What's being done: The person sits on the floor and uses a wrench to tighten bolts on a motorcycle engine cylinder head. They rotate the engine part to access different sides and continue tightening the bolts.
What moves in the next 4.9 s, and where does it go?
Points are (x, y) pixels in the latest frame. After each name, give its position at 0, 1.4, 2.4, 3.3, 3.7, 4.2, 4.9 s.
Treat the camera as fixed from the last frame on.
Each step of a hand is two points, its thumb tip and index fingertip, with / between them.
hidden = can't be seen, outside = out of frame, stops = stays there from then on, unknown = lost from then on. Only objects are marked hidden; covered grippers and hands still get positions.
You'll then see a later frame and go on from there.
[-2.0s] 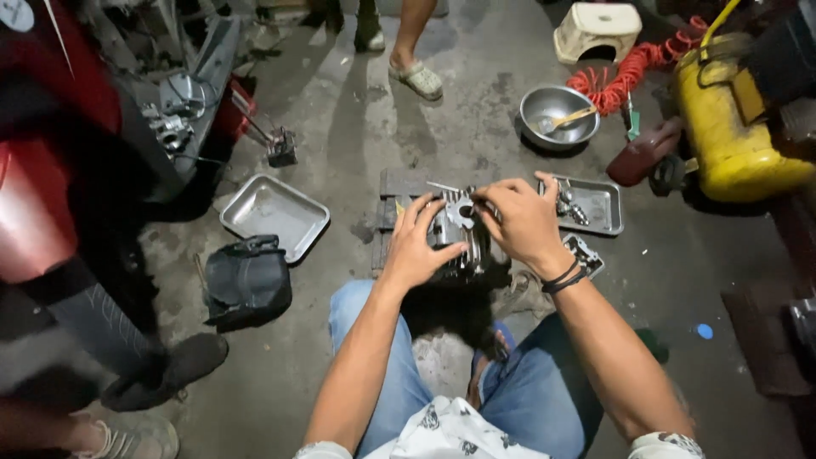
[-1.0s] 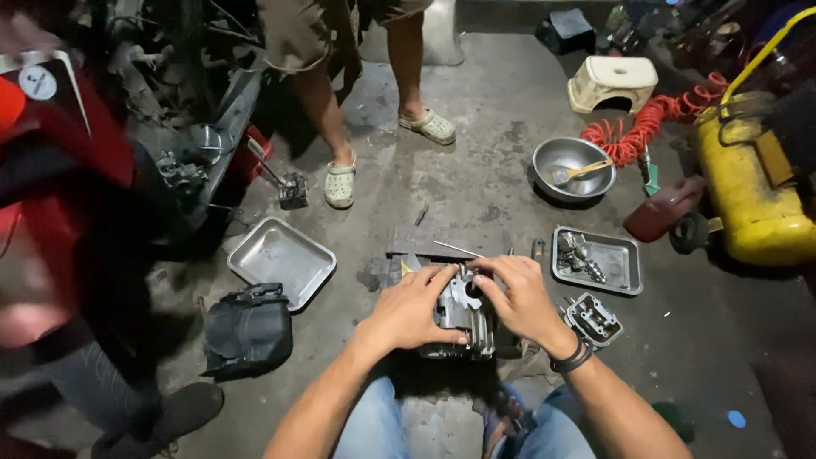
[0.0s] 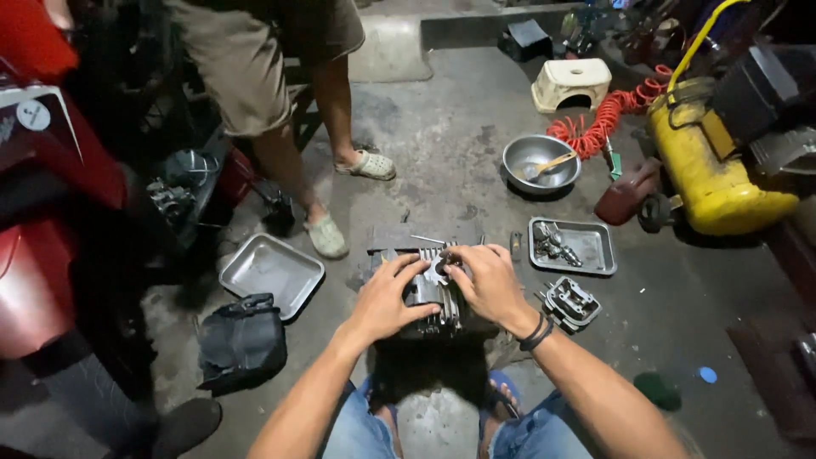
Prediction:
right hand: (449, 271)/(447, 248) (439, 271)/(443, 271) (449, 274)/(447, 270) stops

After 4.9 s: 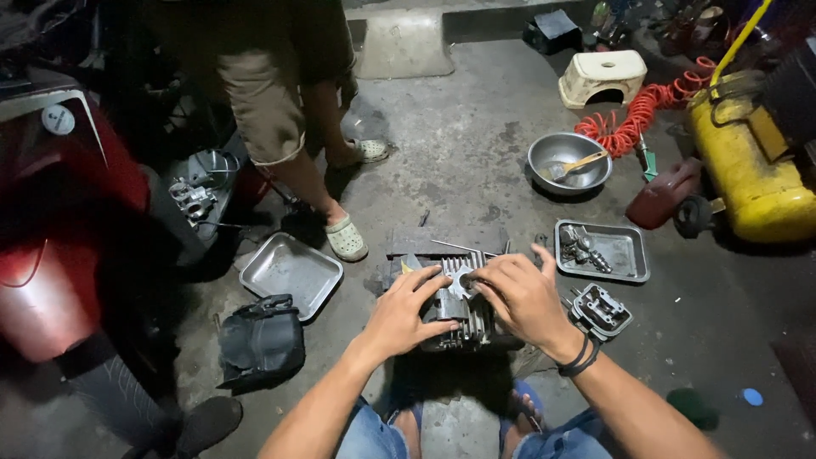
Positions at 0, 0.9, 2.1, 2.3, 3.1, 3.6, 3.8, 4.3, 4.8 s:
left hand: (456, 329)/(450, 281) (456, 326)/(451, 279) (454, 320)/(450, 272) (456, 320)/(451, 272) (460, 319)/(449, 272) (457, 314)/(448, 268) (457, 316)/(447, 269) (456, 315)/(447, 269) (463, 308)/(449, 267)
right hand: (477, 285)/(473, 276) (474, 279)/(469, 271) (473, 270)/(466, 265) (474, 270)/(467, 266) (465, 270)/(461, 264) (468, 269)/(466, 262) (473, 265)/(470, 258) (474, 262)/(473, 258) (469, 259)/(468, 257)

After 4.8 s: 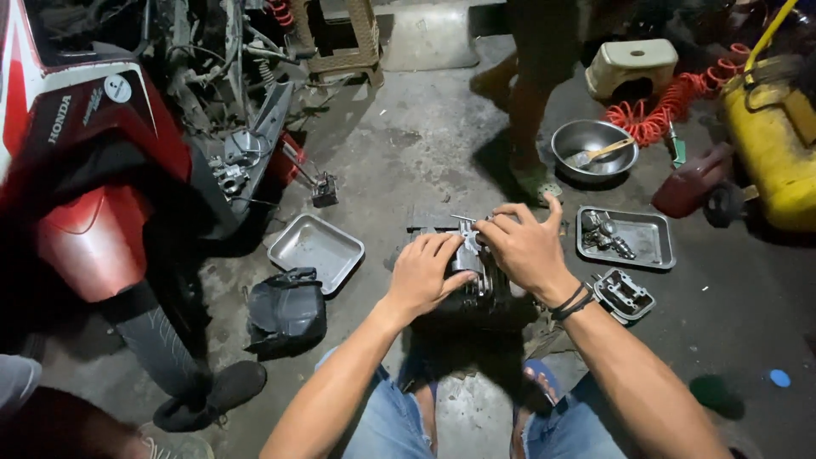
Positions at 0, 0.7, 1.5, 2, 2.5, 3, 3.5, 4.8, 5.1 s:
right hand: (481, 228)/(481, 226) (478, 231)/(479, 228) (483, 227)/(484, 224) (481, 229)/(479, 229) (486, 227)/(486, 224) (523, 214)/(522, 210) (498, 229)/(501, 225) (492, 229)/(490, 230) (492, 230)/(493, 232)

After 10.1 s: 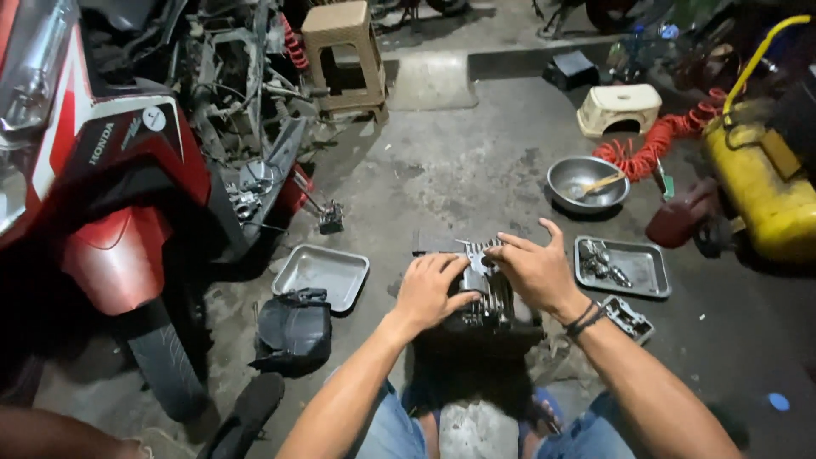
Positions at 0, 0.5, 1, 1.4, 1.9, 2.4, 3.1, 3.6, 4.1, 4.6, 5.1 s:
right hand: (495, 256)/(494, 256) (497, 254)/(498, 250) (501, 252)/(501, 247) (499, 253)/(502, 246) (500, 253)/(498, 245) (494, 255)/(492, 244) (505, 248)/(505, 241) (501, 259)/(496, 252) (503, 251)/(500, 241) stops

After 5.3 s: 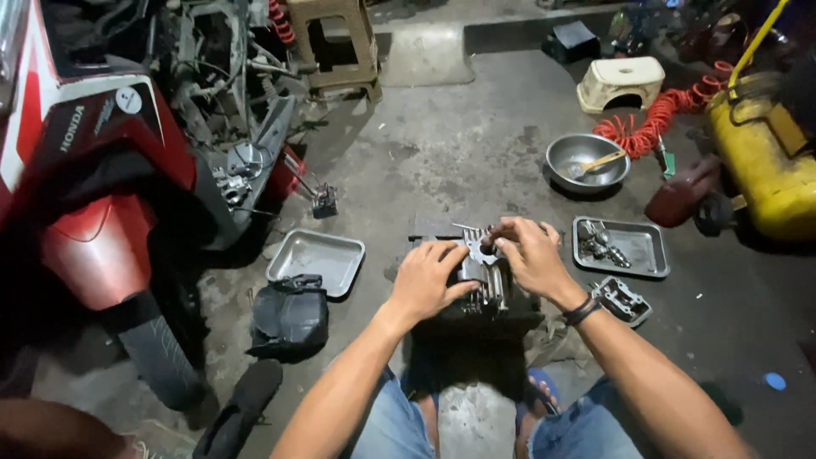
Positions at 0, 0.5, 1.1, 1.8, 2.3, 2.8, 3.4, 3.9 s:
small thin metal wrench: (490, 240) (490, 239) (495, 234) (500, 235) (494, 240) (490, 241) (503, 233) (541, 222)
right hand: (499, 240)/(498, 229) (499, 238)/(495, 230) (502, 235)/(502, 225) (502, 232)/(508, 222) (495, 238)/(505, 231) (492, 236)/(494, 238) (502, 231)/(503, 228) (558, 212)/(562, 201)

